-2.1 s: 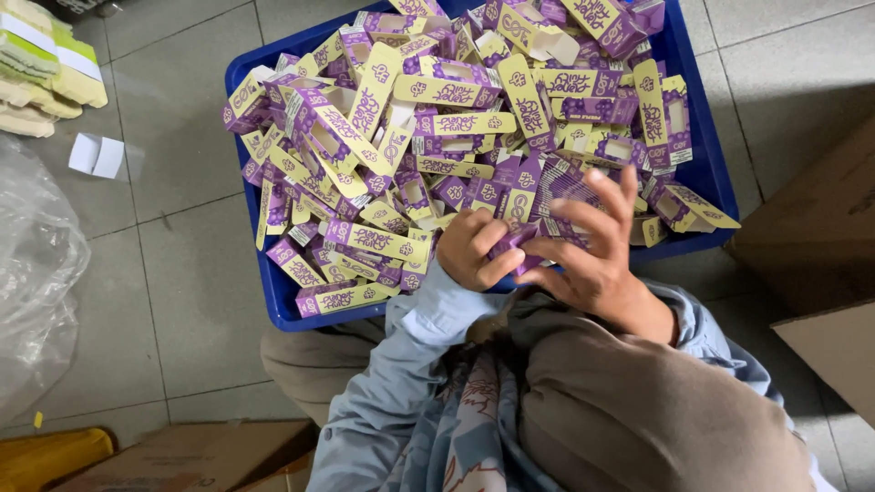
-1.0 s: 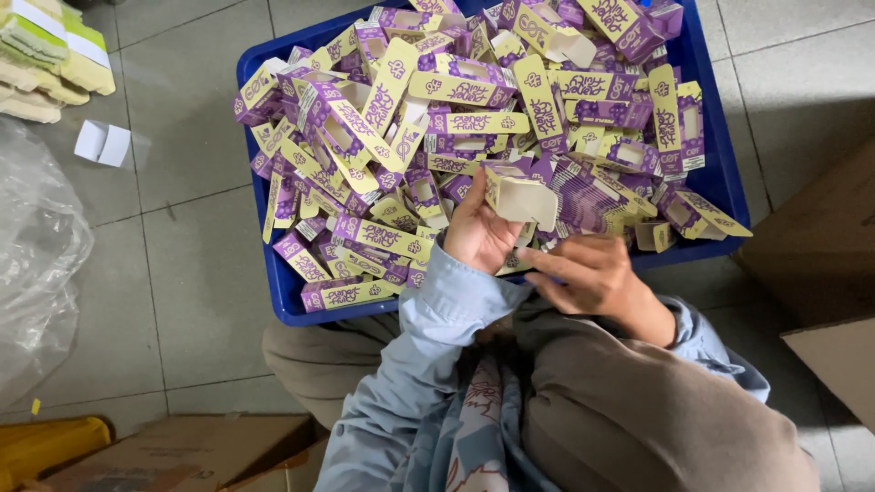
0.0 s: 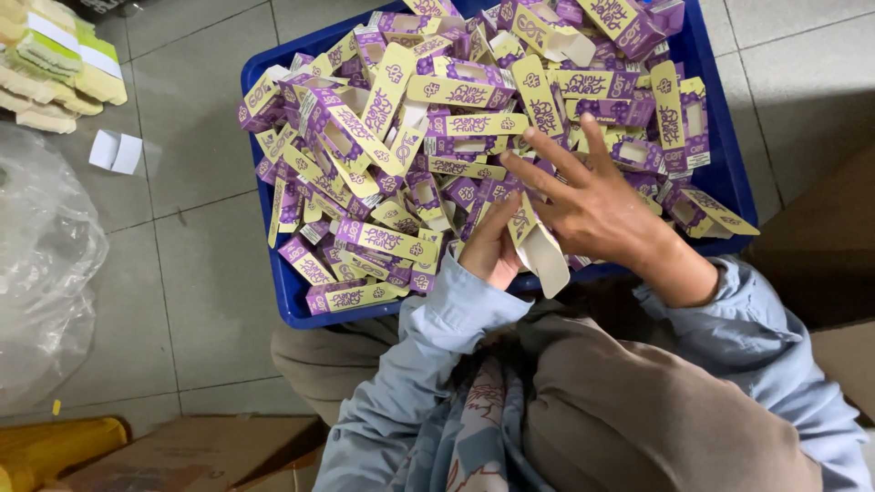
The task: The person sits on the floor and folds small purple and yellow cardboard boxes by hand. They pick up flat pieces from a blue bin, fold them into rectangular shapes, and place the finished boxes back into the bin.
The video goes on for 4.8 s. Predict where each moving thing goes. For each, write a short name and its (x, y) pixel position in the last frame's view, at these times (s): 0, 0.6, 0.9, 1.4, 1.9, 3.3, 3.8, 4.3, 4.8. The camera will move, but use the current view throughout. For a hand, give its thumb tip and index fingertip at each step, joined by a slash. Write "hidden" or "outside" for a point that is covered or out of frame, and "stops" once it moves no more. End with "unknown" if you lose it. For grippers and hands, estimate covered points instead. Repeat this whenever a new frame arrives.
purple and yellow cardboard box: (536, 239) (472, 180) (468, 176) (458, 200) stops
purple and yellow cardboard box: hidden hidden (579, 199) (561, 201) (552, 202) (555, 223) (565, 246) (564, 257) (561, 272)
left hand: (514, 191)/(519, 201) (458, 162)/(436, 143) (475, 186)/(443, 156) (566, 203)/(565, 165) (556, 206)/(539, 225) (559, 251)/(535, 189) (558, 279)/(548, 219) (566, 285)/(573, 246) (552, 290)/(579, 283)
right hand: (560, 192)/(545, 202) (600, 196)/(580, 167) (581, 203)/(582, 170) (586, 185)/(583, 198) (524, 220)/(539, 225) (551, 240)/(569, 178) (545, 275)/(560, 215) (574, 285)/(601, 233) (595, 300)/(578, 284)

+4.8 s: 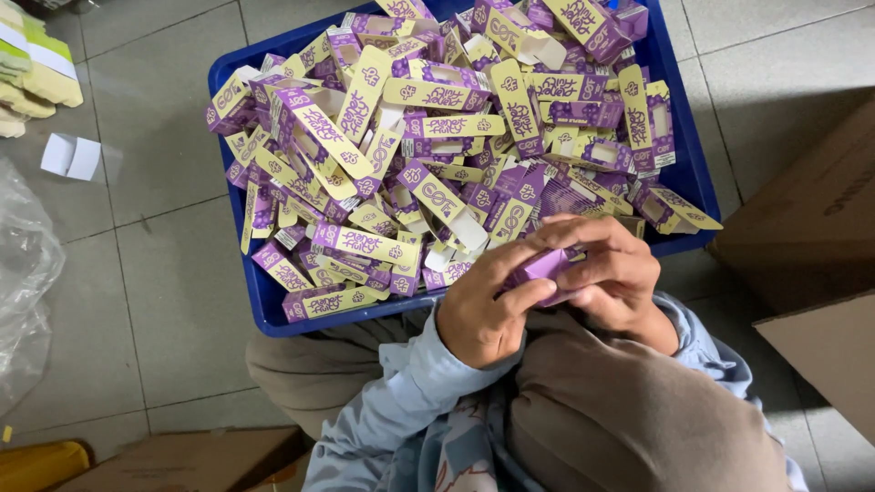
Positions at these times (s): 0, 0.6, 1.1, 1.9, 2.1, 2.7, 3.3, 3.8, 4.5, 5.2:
purple and yellow cardboard box: (541, 271) (541, 269) (512, 256) (527, 252) (531, 246) (525, 224) (526, 241) (382, 138) (423, 166) (423, 166)
left hand: (533, 288)/(560, 280) (514, 280)/(544, 267) (521, 276)/(552, 271) (541, 276)/(561, 263) (527, 264)/(550, 252) (479, 200)/(501, 206) (502, 218)/(499, 218) (402, 164)/(290, 148) (409, 308)/(395, 297) (469, 271)/(450, 256)
right hand: (575, 297)/(559, 282) (540, 295)/(540, 260) (554, 282)/(553, 276) (582, 268)/(580, 209) (553, 261)/(555, 187) (535, 245)/(535, 202) (518, 245)/(524, 225) (571, 199)/(571, 174) (677, 128)/(668, 120) (597, 108)/(663, 61)

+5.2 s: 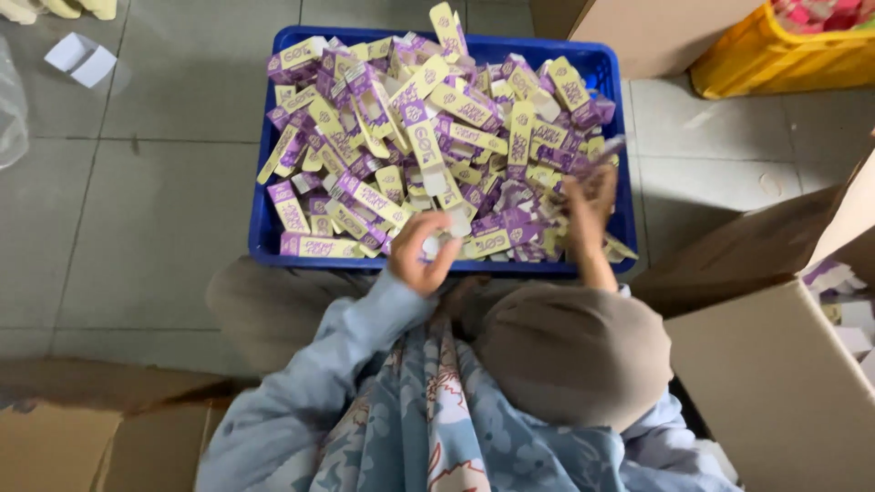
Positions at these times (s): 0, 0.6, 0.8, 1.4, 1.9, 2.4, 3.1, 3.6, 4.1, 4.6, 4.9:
purple and yellow cardboard box: (595, 160) (478, 194) (475, 184) (476, 208) (491, 220) (494, 234) (500, 247) (488, 244) (492, 237) (487, 236) (484, 239)
left hand: (465, 238)/(454, 223) (483, 193)/(476, 204) (486, 199)/(468, 168) (491, 213)/(469, 182) (490, 242)/(479, 177) (491, 267)/(485, 203) (505, 262)/(511, 224) (496, 251)/(499, 240) (494, 238)/(491, 236) (486, 232)/(479, 238) (482, 234)/(477, 241)
right hand: (561, 174)/(601, 162) (473, 210)/(479, 222) (461, 198)/(471, 184) (491, 218)/(496, 184) (488, 234)/(512, 191) (486, 249)/(512, 202) (500, 255)/(519, 231) (502, 261)/(501, 247) (496, 258)/(501, 240) (489, 260)/(487, 232) (489, 261)/(484, 245)

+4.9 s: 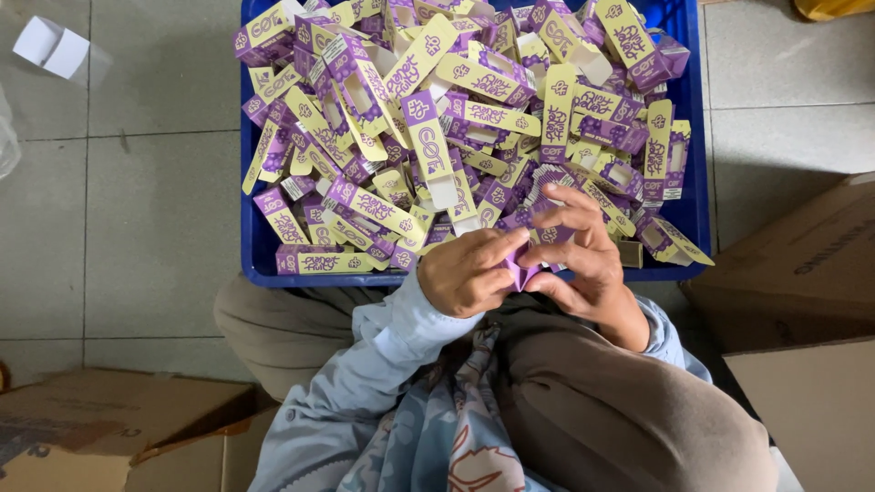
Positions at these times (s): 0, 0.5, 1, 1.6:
purple and yellow cardboard box: (518, 261) (512, 260) (512, 242) (378, 194)
left hand: (514, 261)/(507, 270) (536, 276)/(519, 287) (527, 248)/(525, 238) (364, 177)/(323, 140)
right hand: (524, 290)/(519, 261) (527, 285)/(549, 254) (529, 260)/(541, 243) (574, 217)/(581, 167)

